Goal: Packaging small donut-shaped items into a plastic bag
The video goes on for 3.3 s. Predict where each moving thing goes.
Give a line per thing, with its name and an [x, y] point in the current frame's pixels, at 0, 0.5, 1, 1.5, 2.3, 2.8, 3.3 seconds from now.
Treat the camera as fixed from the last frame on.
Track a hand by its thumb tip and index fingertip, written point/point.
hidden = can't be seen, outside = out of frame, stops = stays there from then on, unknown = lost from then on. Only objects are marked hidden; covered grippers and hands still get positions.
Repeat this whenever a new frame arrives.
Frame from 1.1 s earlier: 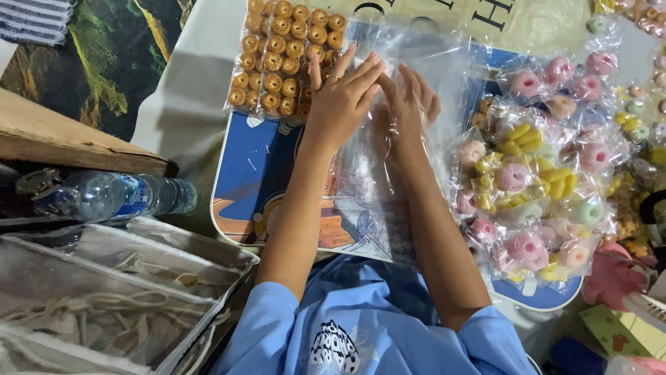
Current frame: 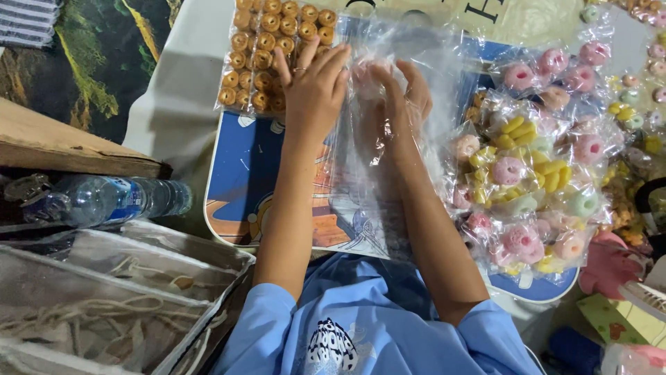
small pink wrapped donut: [367, 75] [366, 71] [369, 68] [367, 64] stops
left hand: [346, 71]/[350, 47] [346, 73]/[352, 57] [345, 73]/[353, 59] [349, 74]/[357, 58] [351, 79]/[365, 67] stops
right hand: [380, 110]/[375, 67] [378, 99]/[376, 71] [372, 103]/[374, 74] [370, 95]/[369, 74] [368, 97]/[370, 72] [382, 94]/[369, 80] [378, 100]/[365, 77]

